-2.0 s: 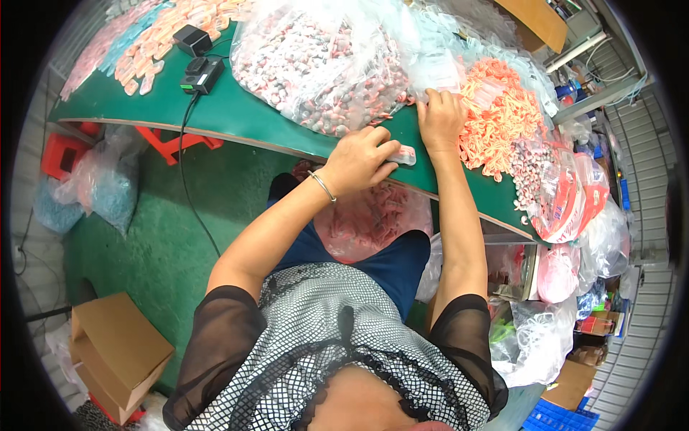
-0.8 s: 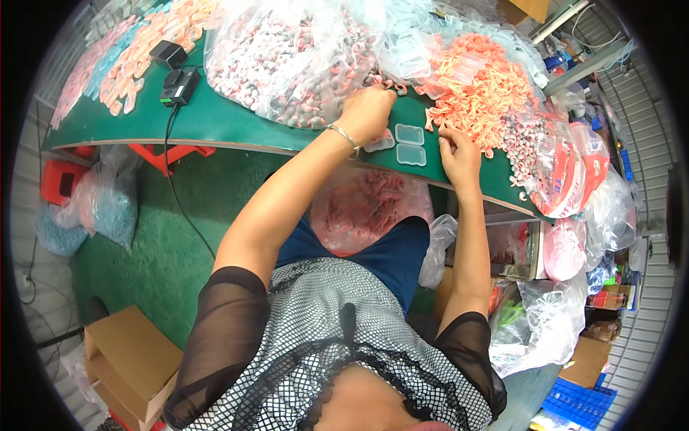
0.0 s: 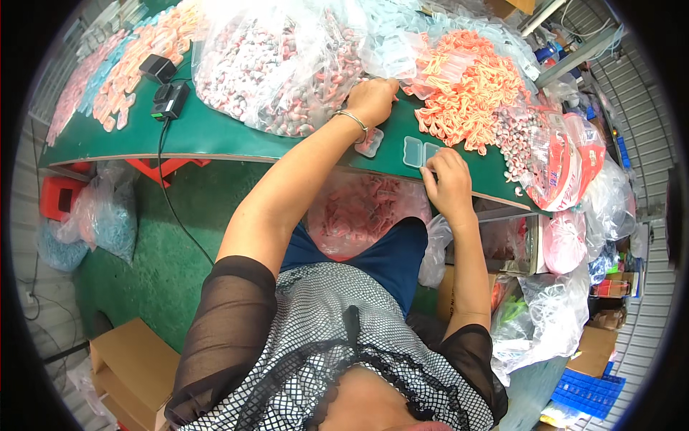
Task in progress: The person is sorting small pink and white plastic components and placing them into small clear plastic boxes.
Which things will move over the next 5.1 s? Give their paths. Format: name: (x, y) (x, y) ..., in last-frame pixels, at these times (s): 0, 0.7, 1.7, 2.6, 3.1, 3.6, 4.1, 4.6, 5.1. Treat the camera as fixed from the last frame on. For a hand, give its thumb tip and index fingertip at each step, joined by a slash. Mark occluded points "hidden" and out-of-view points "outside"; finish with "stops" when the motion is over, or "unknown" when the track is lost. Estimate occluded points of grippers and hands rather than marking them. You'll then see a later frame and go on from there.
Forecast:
small clear plastic box: (422, 153) (410, 147) (418, 147) (413, 153) (412, 152) (412, 153) (415, 157) (420, 159) (397, 155)
left hand: (391, 97)/(389, 94) (391, 120)/(388, 114) (414, 159)/(410, 153) (405, 173)/(405, 152) (404, 173)/(404, 149) (403, 171)/(406, 151) (405, 170)/(408, 141) (409, 162)/(407, 151) (387, 164)/(387, 149)
right hand: (424, 169)/(431, 166) (483, 156)/(483, 159) (430, 157)/(425, 150) (433, 129)/(436, 127) (425, 158)/(425, 154) (427, 162)/(423, 155) (427, 149)/(429, 135) (421, 167)/(423, 152) (391, 89)/(393, 79)

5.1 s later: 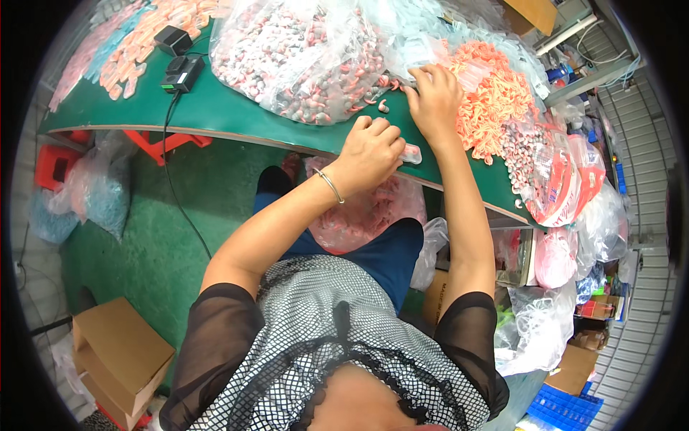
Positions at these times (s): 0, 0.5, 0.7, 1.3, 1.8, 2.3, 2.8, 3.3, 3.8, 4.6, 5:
small clear plastic box: hidden (417, 118) (438, 149) (442, 151) (440, 150) (441, 156) (441, 156) (442, 153) (440, 155) stops
left hand: (397, 162)/(399, 148) (396, 164)/(394, 149) (389, 134)/(388, 125) (384, 107)/(381, 103) (380, 106)/(380, 104) (377, 104)/(375, 102) (427, 153)/(427, 146) (436, 166)/(433, 161) (430, 176)/(431, 161) (429, 176)/(435, 158) (431, 174)/(439, 146)
right hand: (408, 89)/(411, 80) (434, 133)/(436, 126) (439, 161)/(441, 149) (444, 172)/(446, 163) (430, 156)/(436, 156) (515, 201)/(519, 197) (469, 179)/(472, 171) (446, 168)/(449, 163) (444, 167)/(445, 161) (456, 128)/(454, 122) (444, 161)/(446, 153)

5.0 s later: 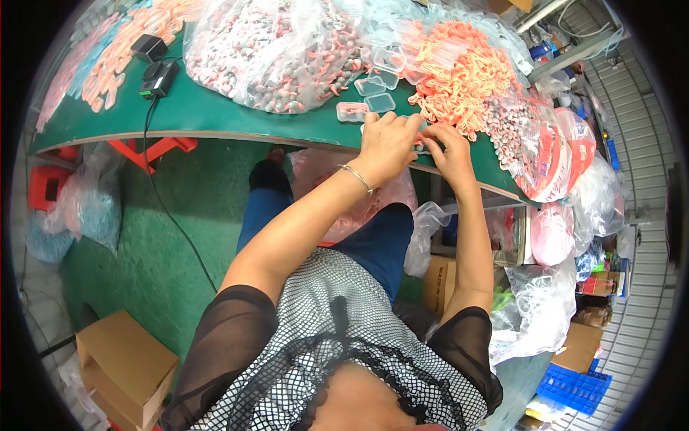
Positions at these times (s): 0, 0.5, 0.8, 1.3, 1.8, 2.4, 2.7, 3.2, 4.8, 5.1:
small clear plastic box: (420, 138) hidden hidden hidden (426, 141) (423, 144) (419, 147) (411, 147) (388, 136) (388, 136)
small clear plastic box: (379, 102) (379, 102) (379, 102) (379, 102) (379, 102) (379, 102) (379, 102) (381, 105) (431, 151) (432, 144)
left hand: (413, 154)/(418, 125) (436, 143)/(432, 142) (444, 142)/(440, 138) (438, 141)/(436, 141) (415, 143)/(419, 130) (410, 146)/(408, 139) (406, 150)/(405, 144) (401, 149)/(402, 142) (353, 96)/(359, 89) (356, 89)/(359, 83)
right hand: (425, 140)/(426, 132) (449, 143)/(447, 134) (452, 140)/(452, 130) (442, 116)/(438, 106) (436, 137)/(435, 127) (419, 149)/(422, 135) (417, 124)/(417, 113) (383, 107)/(366, 77) (440, 162)/(446, 158) (431, 160)/(441, 158)

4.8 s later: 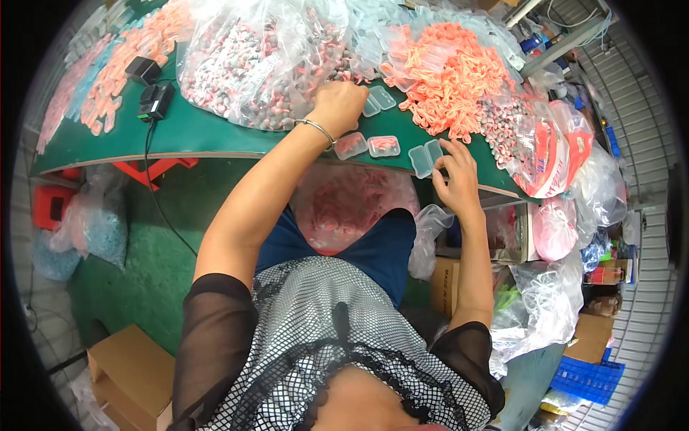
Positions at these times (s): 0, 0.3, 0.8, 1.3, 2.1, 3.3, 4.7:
left hand: (347, 107)/(353, 100) (349, 101)/(352, 94) (387, 120)/(386, 114) (418, 153)/(416, 146) (419, 166)/(419, 153) (408, 171)/(415, 154) (413, 163)/(409, 153)
right hand: (437, 167)/(442, 163) (428, 166)/(437, 163) (454, 142)/(457, 140) (493, 147)/(494, 149) (433, 164)/(433, 161) (435, 159)/(436, 153) (423, 166)/(426, 150)

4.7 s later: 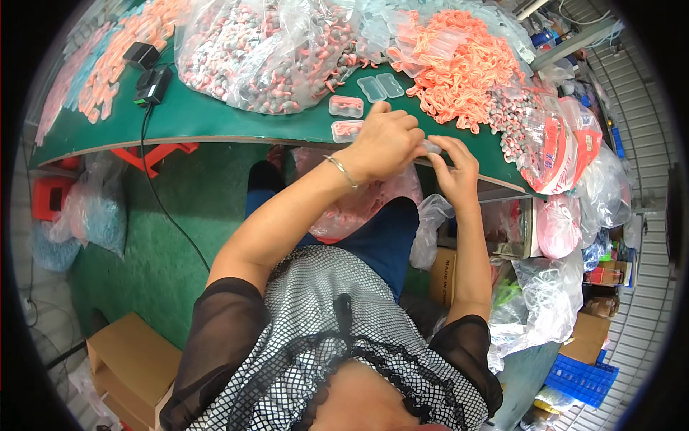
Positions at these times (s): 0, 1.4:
small clear plastic box: (346, 106) (378, 162)
small clear plastic box: (347, 130) (383, 170)
small clear plastic box: (430, 147) (389, 176)
left hand: (419, 151)/(415, 141) (358, 158)/(380, 140)
right hand: (428, 155)/(432, 138) (371, 175)/(383, 154)

